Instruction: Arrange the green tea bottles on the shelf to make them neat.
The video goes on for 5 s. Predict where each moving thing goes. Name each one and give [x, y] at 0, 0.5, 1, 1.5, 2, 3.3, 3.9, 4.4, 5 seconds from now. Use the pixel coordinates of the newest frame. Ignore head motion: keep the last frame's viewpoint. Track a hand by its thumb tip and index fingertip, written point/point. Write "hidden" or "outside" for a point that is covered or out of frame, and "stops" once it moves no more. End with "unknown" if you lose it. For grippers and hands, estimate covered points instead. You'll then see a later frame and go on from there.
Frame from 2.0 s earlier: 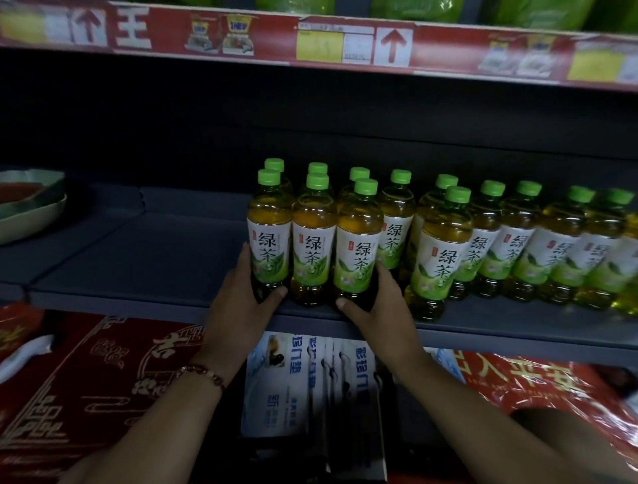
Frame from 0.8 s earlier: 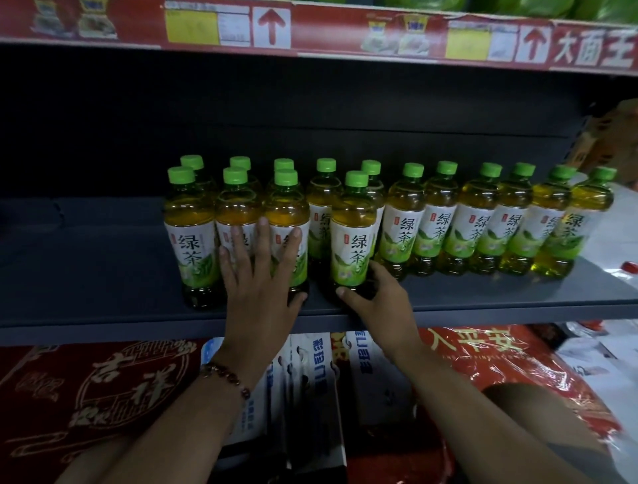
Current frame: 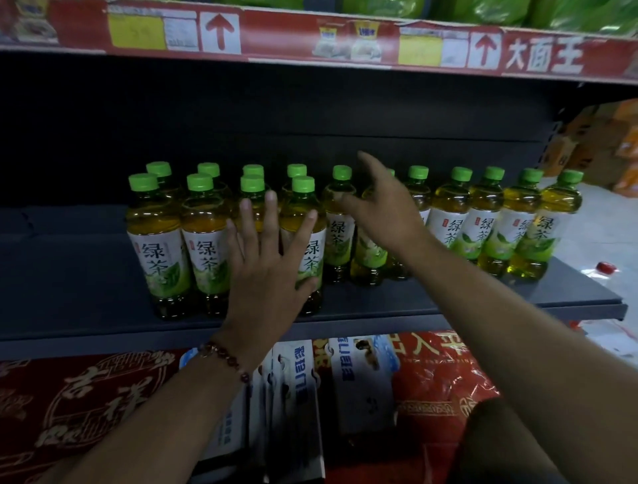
small green tea bottle: [339, 225] [347, 238] stops
small green tea bottle: [372, 234] [372, 234] [372, 234] [374, 225] [340, 198] stops
left hand: [314, 275]/[303, 208] [313, 278]/[303, 210] [361, 269]/[351, 200] [356, 274]/[353, 209] [354, 272]/[349, 211] [355, 287]/[360, 235] [356, 287]/[360, 235] [372, 303]/[382, 250] [344, 300]/[376, 254]
right hand: [338, 195]/[363, 152] [347, 189]/[352, 174] [379, 168]/[384, 151] [366, 177]/[368, 174] [379, 152]/[363, 163] [384, 263]/[401, 257] [367, 271]/[377, 253] [434, 259]/[455, 251] [412, 266]/[440, 253]

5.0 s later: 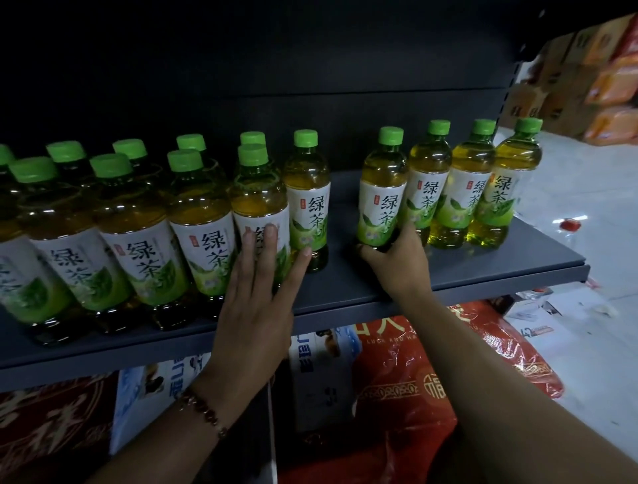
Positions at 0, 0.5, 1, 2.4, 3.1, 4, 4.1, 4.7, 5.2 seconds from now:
small green tea bottle: [381, 196] [329, 217] [319, 216] stops
small green tea bottle: [425, 185] [425, 185] [425, 185] [365, 186] [369, 183] stops
small green tea bottle: [465, 185] [465, 185] [465, 185] [465, 185] [462, 186] [419, 208] [408, 213] [367, 210] [368, 211]
left hand: [273, 297]/[299, 241] [293, 299]/[297, 243] [302, 296]/[300, 241] [334, 297]/[329, 235] [338, 298]/[332, 237] [334, 306]/[331, 240] [335, 305]/[332, 240] [333, 304]/[330, 241] [346, 304]/[346, 247]
right hand: [357, 246]/[389, 227] [307, 282]/[338, 252] [301, 286]/[323, 239] [341, 250]/[353, 223] [430, 227]/[464, 223] [402, 270]/[422, 259] [391, 278]/[416, 263] [352, 277]/[359, 244] [385, 263]/[397, 227]

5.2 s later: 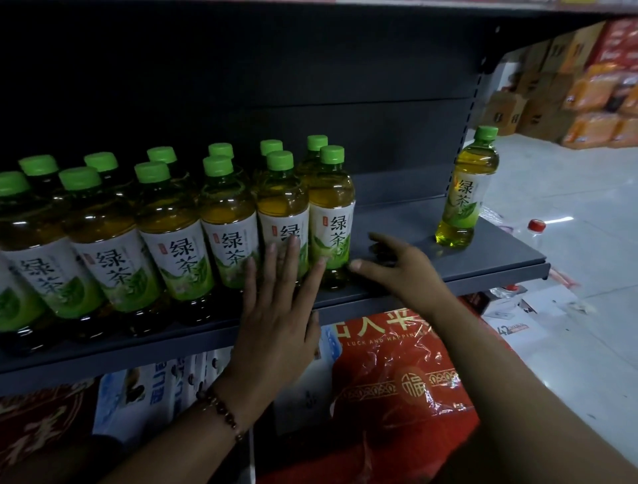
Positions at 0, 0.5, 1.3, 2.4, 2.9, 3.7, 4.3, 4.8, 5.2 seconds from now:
small green tea bottle: [469, 188] [466, 191] [381, 212] [376, 205] stops
left hand: [313, 305]/[311, 251] [319, 316]/[324, 262] [315, 319]/[321, 265] outside unknown
right hand: [351, 265]/[365, 231] [435, 225]/[470, 217] [373, 269]/[376, 240] outside unknown

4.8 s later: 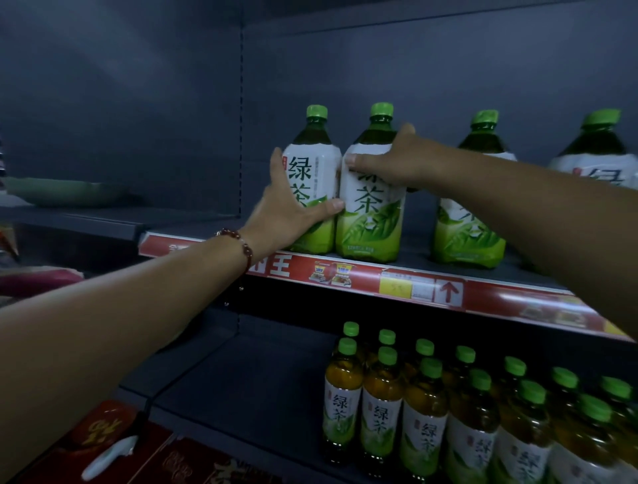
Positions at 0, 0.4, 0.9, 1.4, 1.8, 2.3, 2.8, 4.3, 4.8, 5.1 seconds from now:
large green tea bottle: [476, 194] [476, 194] [470, 194] [455, 191] [443, 192] [444, 192] [433, 191] stops
left hand: [341, 203]/[276, 147] [399, 164]/[365, 84] [419, 199]/[401, 128] [421, 198]/[399, 125] [421, 201]/[400, 123] [392, 232]/[348, 152] [376, 236]/[335, 169] [465, 207]/[458, 137] [482, 194]/[464, 135] [481, 191]/[464, 135]
right hand: [338, 153]/[389, 138] [464, 111]/[521, 95] [432, 153]/[450, 158] [408, 142]/[436, 144] [408, 144]/[450, 131] [415, 193]/[490, 144] [410, 214]/[446, 188] [477, 208]/[514, 142] [542, 177]/[619, 135] [544, 181]/[604, 147]

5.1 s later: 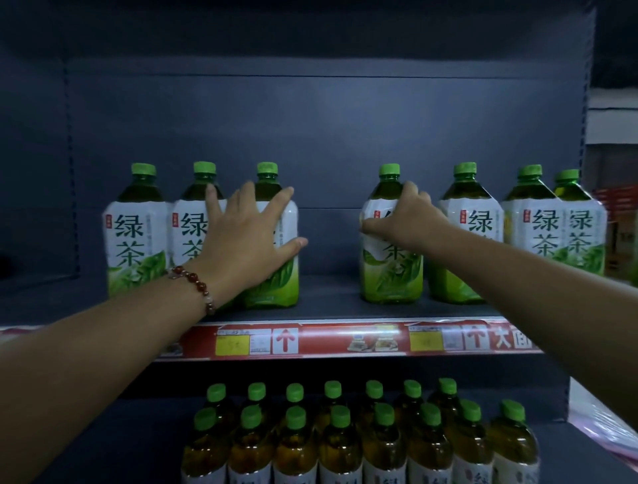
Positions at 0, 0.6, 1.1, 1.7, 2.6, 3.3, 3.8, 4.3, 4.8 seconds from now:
large green tea bottle: [391, 237] [339, 237] [330, 237] stops
large green tea bottle: [467, 236] [467, 236] [467, 236] [467, 236] [464, 235] [421, 237] [412, 236] [410, 237] [396, 236]
left hand: [307, 235]/[289, 184] [304, 220]/[288, 182] [311, 239]/[287, 185] [334, 259]/[320, 187] [352, 241]/[338, 180] [343, 241]/[337, 180] [342, 234]/[333, 183] [348, 256]/[335, 178] [348, 255]/[334, 178]
right hand: [358, 222]/[398, 191] [303, 219]/[346, 190] [295, 223]/[344, 184] [369, 238]/[381, 178] [431, 189]/[455, 198] [392, 186]/[414, 196] [330, 183]/[349, 144] [384, 191]/[399, 210] [379, 181]/[384, 207]

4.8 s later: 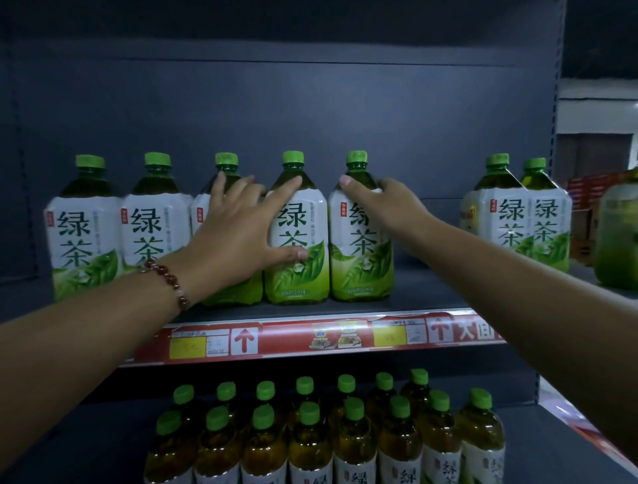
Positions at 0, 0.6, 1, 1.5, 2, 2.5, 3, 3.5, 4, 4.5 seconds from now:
large green tea bottle: [497, 225] [497, 225] [500, 226] [496, 225] [487, 226] [461, 227] [426, 228] stops
left hand: [310, 250]/[295, 169] [394, 215]/[380, 166] [392, 216]/[373, 173] [391, 217]/[376, 170] [390, 217]/[375, 170] [391, 217]/[375, 170] [389, 217]/[376, 168] [388, 220]/[373, 170] [396, 250]/[373, 170] [401, 242]/[373, 170]
right hand: [339, 173]/[351, 199] [456, 188]/[506, 138] [465, 198]/[521, 163] [468, 205]/[489, 188] [472, 187]/[481, 189] [454, 185]/[457, 195] [416, 186]/[420, 195] [419, 187]/[423, 191] [423, 215]/[423, 195] [412, 215]/[425, 194]

